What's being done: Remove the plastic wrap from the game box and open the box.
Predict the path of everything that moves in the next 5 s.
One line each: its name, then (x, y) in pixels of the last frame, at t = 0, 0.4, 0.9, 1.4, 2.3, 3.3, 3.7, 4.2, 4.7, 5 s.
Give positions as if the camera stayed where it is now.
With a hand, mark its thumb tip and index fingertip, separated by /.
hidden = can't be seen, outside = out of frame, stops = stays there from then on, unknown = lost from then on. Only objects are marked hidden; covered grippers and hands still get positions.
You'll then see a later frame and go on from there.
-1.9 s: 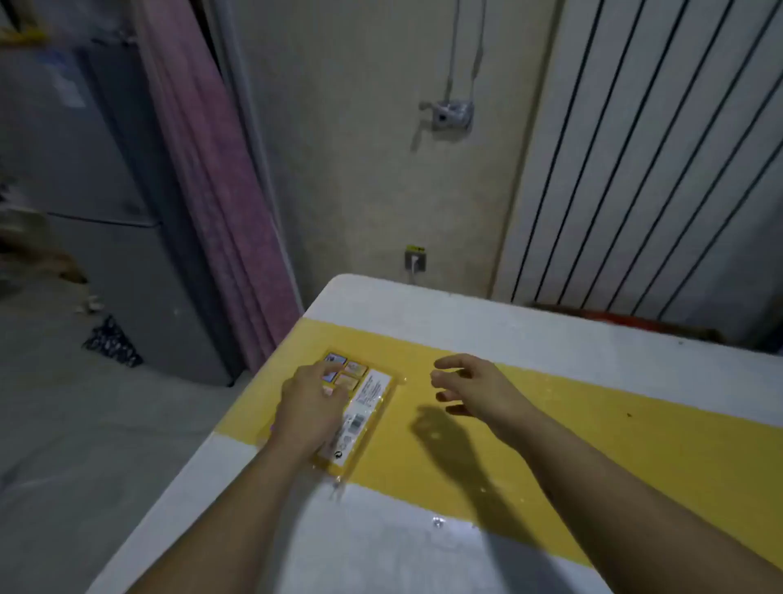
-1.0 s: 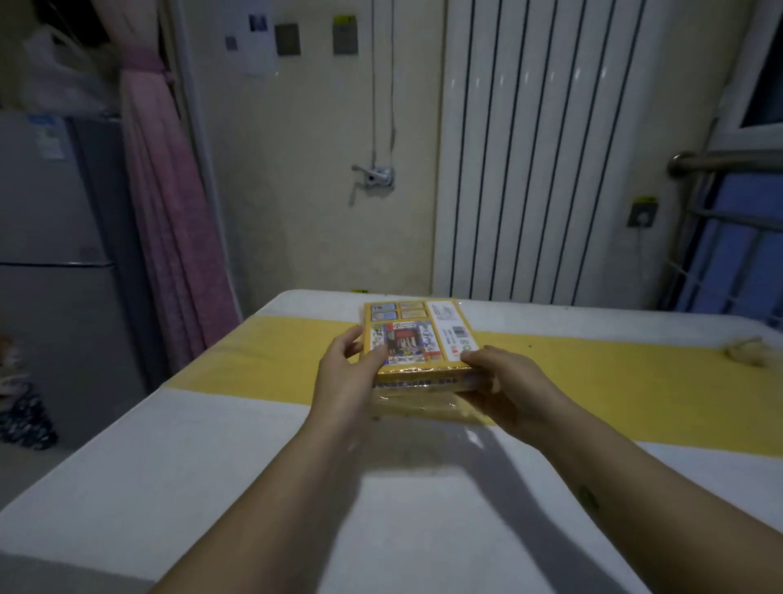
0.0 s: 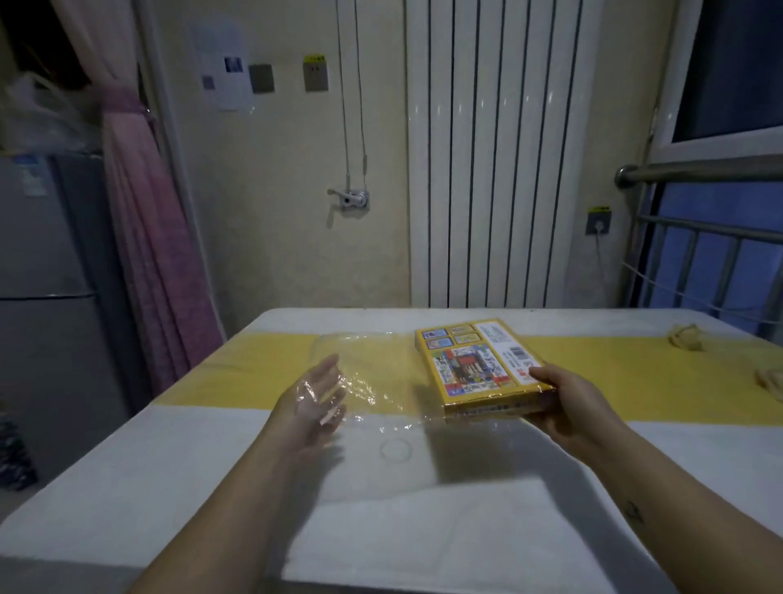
yellow game box: (482, 366) (478, 387) (481, 359) (463, 355) (349, 356) (162, 365) (187, 371) (235, 363) (390, 378) (420, 418)
clear plastic wrap: (385, 380) (393, 400) (378, 384) (381, 384) (435, 338) (327, 359) (301, 353) (289, 349) stops
left hand: (349, 371)/(345, 358) (388, 422)/(380, 413) (416, 375)/(421, 354) (433, 365)/(437, 371) (312, 365)/(321, 372) (130, 376)/(145, 377) (156, 379)/(168, 379) (207, 370)/(219, 371) (378, 381)/(302, 338) (463, 503)/(475, 357)
right hand: (524, 372)/(514, 369) (526, 383)/(511, 379) (536, 359)/(517, 349) (519, 344)/(496, 348) (496, 333)/(501, 350) (328, 348)/(369, 349) (274, 413)/(281, 397) (315, 345)/(304, 361) (436, 381)/(429, 383) (464, 402)/(456, 395)

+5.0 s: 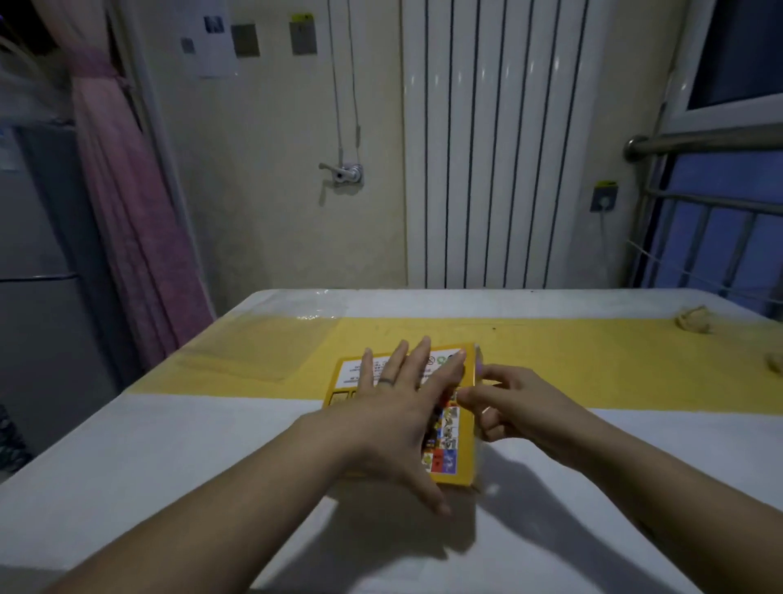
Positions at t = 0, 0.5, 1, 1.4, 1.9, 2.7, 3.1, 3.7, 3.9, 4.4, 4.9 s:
yellow game box: (404, 410) (408, 408) (394, 406) (389, 397) (390, 387) (425, 357) (433, 345) (473, 425) (455, 449) (421, 424) (372, 382)
left hand: (450, 504)/(466, 344) (452, 493)/(481, 332) (450, 477)/(461, 315) (436, 455)/(417, 289) (443, 449)/(428, 293) (417, 359)/(406, 301) (410, 304)/(427, 297) (517, 467)/(518, 410) (484, 482)/(464, 424) (360, 415)/(362, 401) (306, 373)/(316, 384)
right hand: (453, 393)/(445, 384) (456, 380)/(446, 377) (451, 383)/(443, 355) (469, 354)/(448, 321) (428, 380)/(443, 350) (457, 354)/(440, 322) (478, 333)/(475, 324) (533, 401)/(532, 405) (518, 442)/(510, 444) (480, 408)/(482, 427) (431, 354)/(425, 362)

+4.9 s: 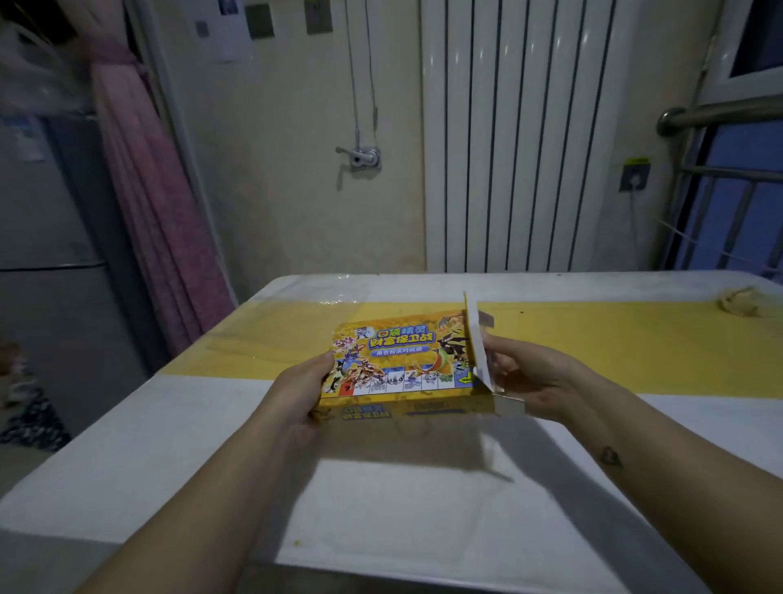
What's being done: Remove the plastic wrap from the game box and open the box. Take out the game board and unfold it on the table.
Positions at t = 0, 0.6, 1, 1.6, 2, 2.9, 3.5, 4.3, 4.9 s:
yellow game box: (404, 364) (330, 367) (292, 378) (219, 339) (245, 332) (255, 323) stops
clear plastic tray of game pieces: hidden (441, 381) (444, 388) (402, 345) (360, 336) (192, 442) (184, 419) stops
colorful folding game board: hidden (439, 355) (437, 354) (401, 314) (359, 310) (196, 411) (192, 355) (510, 238) (485, 300)
left hand: (335, 356)/(346, 366) (264, 363)/(276, 375) (226, 368)/(237, 384) (198, 361)/(164, 355) (230, 340)/(193, 347) (139, 401)/(138, 391) (129, 341)/(128, 309) (435, 224)/(420, 210) (436, 217)/(467, 269)
right hand: (466, 334)/(457, 345) (439, 349)/(429, 358) (472, 346)/(461, 360) (447, 318)/(440, 327) (402, 308)/(395, 318) (243, 397)/(250, 404) (234, 361)/(227, 349) (578, 174)/(556, 180) (545, 288)/(523, 266)

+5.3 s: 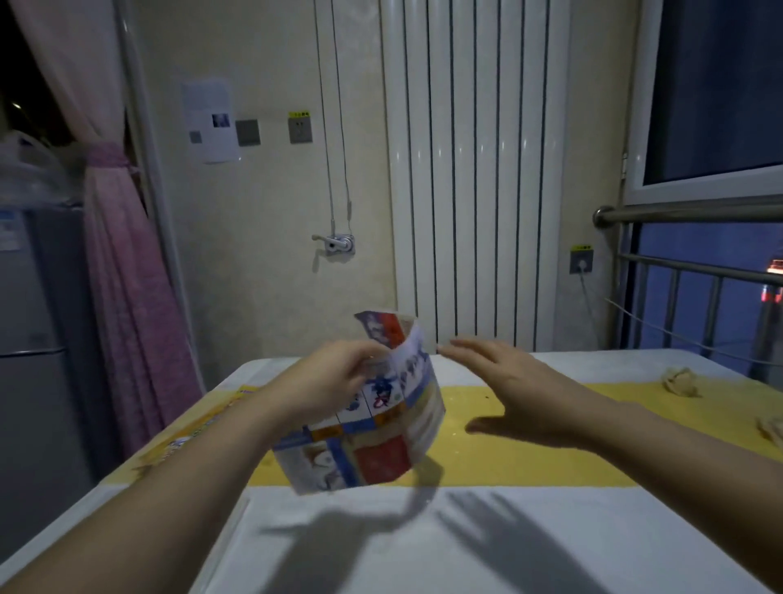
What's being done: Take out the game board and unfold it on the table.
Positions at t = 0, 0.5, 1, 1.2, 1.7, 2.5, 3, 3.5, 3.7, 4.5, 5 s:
colorful folding game board: (367, 416) (415, 429) (451, 476) (452, 477) (445, 460) (477, 317) (454, 448) (474, 508) (479, 502) (470, 484) (470, 484)
left hand: (375, 363)/(393, 360) (391, 379)/(407, 342) (377, 447)/(391, 405) (375, 453)/(391, 413) (391, 413)/(392, 415) (424, 376)/(447, 421) (390, 446)/(376, 424) (379, 472)/(371, 449) (414, 486)/(403, 452) (242, 500)/(248, 467) (135, 561)/(127, 520)
right hand: (458, 424)/(431, 332) (450, 402)/(460, 387) (474, 435)/(496, 425) (477, 442)/(496, 432) (463, 439)/(428, 372) (514, 298)/(512, 303) (572, 384)/(625, 377) (478, 538)/(473, 489) (475, 531)/(474, 478) (283, 523)/(285, 500) (141, 571)/(163, 520)

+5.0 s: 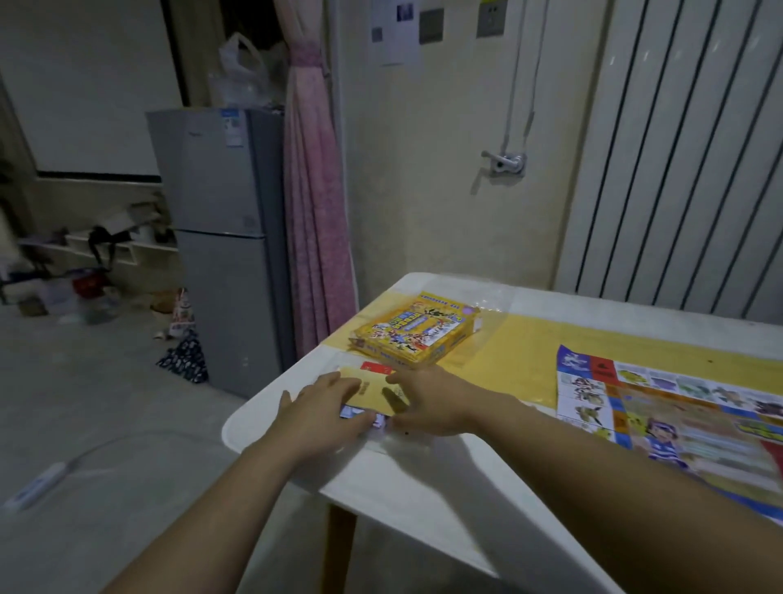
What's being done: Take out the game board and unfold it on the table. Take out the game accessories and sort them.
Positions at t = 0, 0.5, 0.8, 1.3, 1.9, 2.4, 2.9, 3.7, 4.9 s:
yellow instruction leaflet: (369, 388) (381, 368) (458, 308) outside outside outside outside stops
left hand: (377, 410)/(360, 377) (361, 358)/(372, 343) (439, 331)/(438, 285) outside outside outside outside (350, 392)/(350, 380) (333, 405)/(331, 413)
right hand: (386, 419)/(391, 385) (385, 396)/(389, 368) (504, 309)/(501, 284) outside outside outside outside (411, 388)/(401, 384) (374, 424)/(337, 403)

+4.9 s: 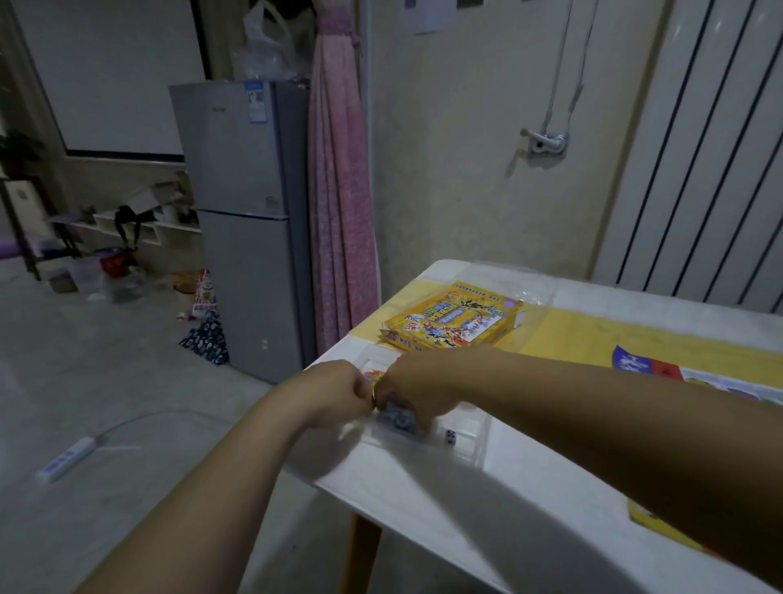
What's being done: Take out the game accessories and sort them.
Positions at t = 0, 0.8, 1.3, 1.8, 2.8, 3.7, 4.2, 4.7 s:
stack of blue play money: (399, 418) (392, 413) (401, 417) (489, 349) outside hidden hidden hidden
left hand: (366, 404)/(364, 413) (357, 405)/(362, 404) (357, 408)/(357, 404) (428, 338)/(437, 340) outside outside outside outside
right hand: (413, 429)/(371, 402) (408, 431)/(357, 412) (408, 428)/(369, 400) (478, 366)/(474, 354) outside unknown

